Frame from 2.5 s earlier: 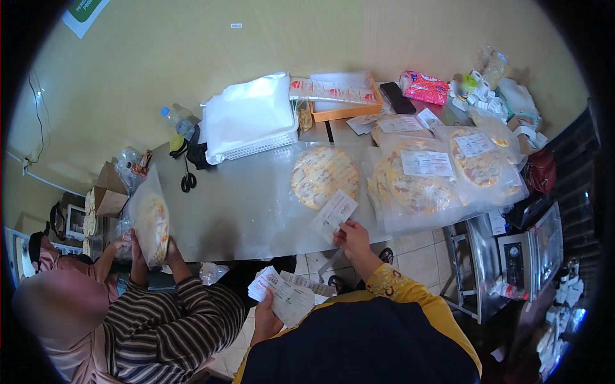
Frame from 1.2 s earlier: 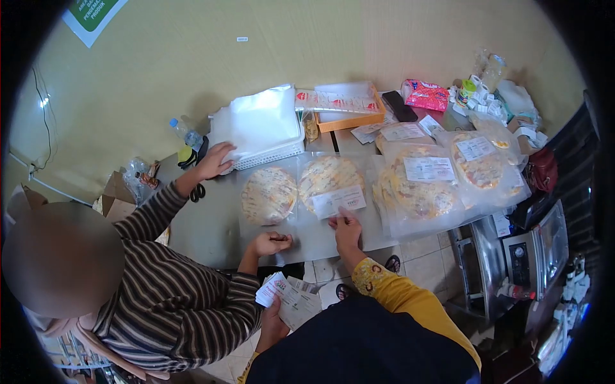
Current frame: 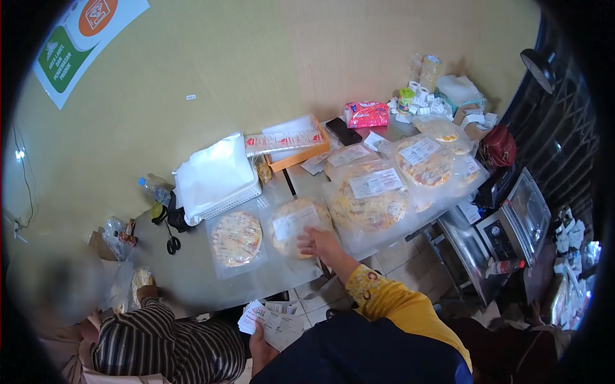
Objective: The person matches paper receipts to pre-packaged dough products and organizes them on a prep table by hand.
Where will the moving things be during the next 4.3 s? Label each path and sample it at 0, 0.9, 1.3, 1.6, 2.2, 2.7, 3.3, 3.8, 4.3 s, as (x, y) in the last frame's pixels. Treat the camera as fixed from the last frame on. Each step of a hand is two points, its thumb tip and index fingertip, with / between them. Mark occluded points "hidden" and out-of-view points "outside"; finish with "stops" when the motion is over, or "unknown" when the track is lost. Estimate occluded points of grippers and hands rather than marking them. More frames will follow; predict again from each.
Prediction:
stack of white printed labels: (271, 324) (277, 287) (287, 276) (288, 274) (290, 275) (292, 271) (292, 266) (288, 274) (265, 320)
pizza in clear plastic bag: (350, 161) (350, 161) (350, 161) (350, 161) (354, 157) (341, 149) (346, 140) (334, 129) (425, 161)
left hand: (257, 323)/(270, 315) (261, 285)/(266, 276) (270, 277)/(275, 269) (271, 275)/(277, 267) (273, 275)/(278, 267) (275, 270)/(280, 264) (275, 263)/(281, 257) (271, 273)/(276, 267) (249, 320)/(256, 308)
right hand: (307, 231)/(302, 231) (340, 164)/(339, 162) (324, 172)/(325, 168) (321, 173)/(321, 172) (318, 157)/(320, 155) (325, 125)/(330, 126) (318, 164)/(318, 163) (316, 101)/(326, 98) (269, 198)/(266, 196)

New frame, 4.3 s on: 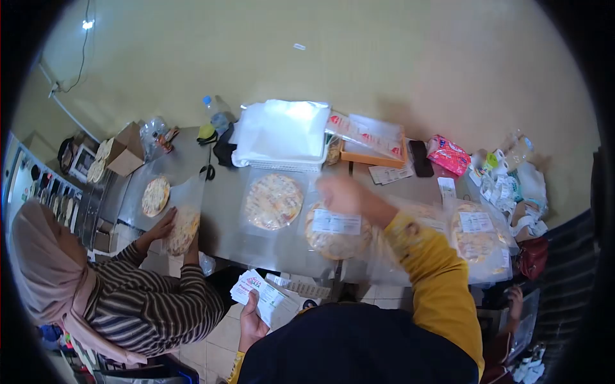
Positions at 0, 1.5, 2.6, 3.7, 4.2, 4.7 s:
stack of white printed labels: (264, 299) (292, 311) (397, 317) (281, 307) (241, 296) (227, 292)
left hand: (251, 292)/(261, 283) (276, 299)/(294, 290) (388, 310)/(399, 298) (266, 295)/(282, 290) (234, 293)/(244, 287) (219, 287)/(228, 282)
right hand: (334, 195)/(332, 192) (314, 305)/(309, 301) (404, 324)/(402, 318) (290, 303)/(295, 296) (252, 293)/(254, 289) (280, 260)/(284, 263)

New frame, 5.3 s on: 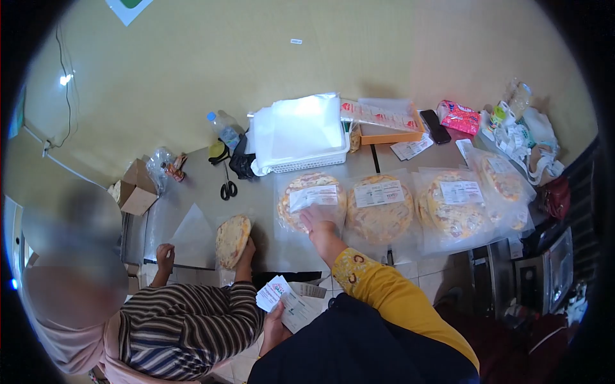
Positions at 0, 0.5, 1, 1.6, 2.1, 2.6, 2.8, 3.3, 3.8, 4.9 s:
stack of white printed labels: (287, 304) (287, 305) (297, 303) (315, 313) (374, 322) (409, 322) (407, 322) (374, 312) (346, 310) (338, 306)
white printed label: (313, 198) (310, 192) (386, 192) stops
pizza in clear plastic bag: (312, 204) (312, 204) (381, 212) (385, 210) stops
left hand: (280, 301)/(288, 296) (277, 301)/(288, 296) (287, 297)/(297, 286) (305, 305)/(322, 293) (364, 316)/(378, 301) (401, 318)/(410, 303) (400, 319)/(406, 301) (361, 311)/(373, 293) (330, 306)/(351, 293) (318, 296)/(343, 284)
right hand: (310, 207)/(310, 206) (311, 200)/(308, 195) (396, 216)/(393, 213) (344, 302)/(343, 296) (399, 314)/(398, 310) (436, 311)/(436, 310) (445, 309)/(445, 307) (437, 296)/(436, 292) (352, 323)/(353, 318) (347, 301)/(357, 289)

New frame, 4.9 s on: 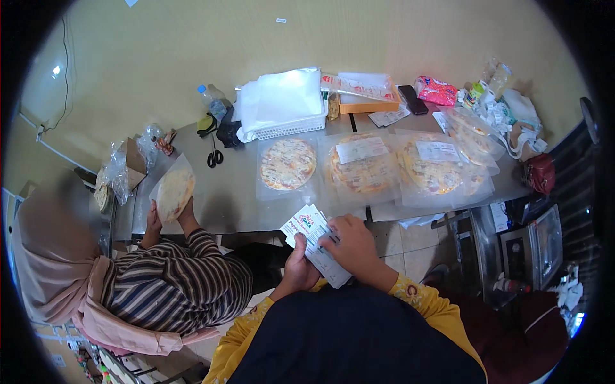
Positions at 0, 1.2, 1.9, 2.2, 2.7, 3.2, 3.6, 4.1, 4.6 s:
stack of white printed labels: (316, 245) (298, 277) (300, 270) (291, 261) (272, 263) (266, 266) (265, 271) (267, 271) (292, 266)
white printed label: hidden (308, 235) (316, 216) (307, 204) (296, 192) (295, 177) (294, 154) (295, 151) (349, 128)
pizza in clear plastic bag: (174, 193) (174, 193) (174, 193) (174, 193) (174, 193) (174, 193) (174, 193) (296, 164) (348, 155)
left hand: (296, 234)/(321, 224) (296, 278)/(298, 270) (296, 271)/(301, 267) (288, 263)/(293, 258) (270, 266)/(275, 260) (265, 269)/(269, 263) (265, 271)/(271, 267) (267, 275)/(275, 274) (290, 268)/(297, 262)
right hand: (325, 238)/(334, 227) (315, 234)/(316, 233) (325, 219)/(323, 221) (314, 210)/(314, 213) (302, 198)/(305, 199) (296, 184)/(299, 184) (296, 157)/(298, 154) (292, 168)/(289, 163) (342, 129)/(335, 126)

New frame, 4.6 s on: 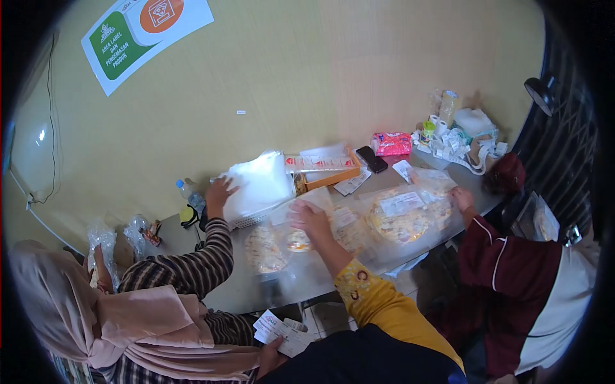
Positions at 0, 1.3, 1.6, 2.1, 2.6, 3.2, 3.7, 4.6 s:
stack of white printed labels: (283, 334) (373, 297) (372, 302) (359, 308) (312, 305) (267, 311) (277, 318) (262, 340)
white printed label: (309, 203) (331, 208) stops
pizza in clear plastic bag: (304, 225) (336, 225) stops
left hand: (281, 336)/(287, 330) (367, 294)/(368, 277) (363, 299)/(368, 283) (349, 305)/(353, 290) (289, 303)/(309, 289) (256, 310)/(271, 299) (256, 308)/(274, 303) (251, 336)/(257, 330)
right hand: (301, 205)/(296, 203) (397, 273)/(390, 271) (400, 280)/(394, 278) (390, 284)/(388, 282) (313, 310)/(313, 307) (271, 315)/(272, 308) (281, 315)/(287, 308) (283, 284)/(285, 284)

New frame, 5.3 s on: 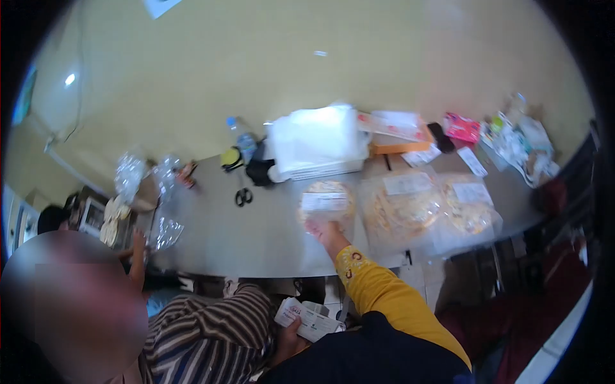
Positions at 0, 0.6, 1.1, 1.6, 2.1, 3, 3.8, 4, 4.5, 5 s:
stack of white printed labels: (308, 321) (314, 313) (352, 293) (379, 294) (400, 302) (347, 365) (381, 325) (398, 309) (420, 276) (434, 256)
white printed label: (324, 202) hidden hidden (492, 174) (501, 179) stops
pizza in clear plastic bag: (326, 206) (332, 207) (509, 190) (495, 195) stops
left hand: (298, 318)/(303, 311) (305, 306)/(316, 299) (342, 293)/(336, 283) (372, 294)/(366, 286) (396, 299)/(385, 289) (336, 363)/(341, 351) outside/(329, 383) outside outside (370, 355)/(363, 352)
right hand: (313, 217)/(312, 216) (357, 181)/(349, 179) (530, 164)/(522, 160) (507, 171)/(506, 167) (429, 275)/(419, 263) (350, 359)/(344, 351) (383, 319)/(374, 314) (402, 301)/(393, 297) (422, 268)/(415, 266) (435, 246)/(426, 245)

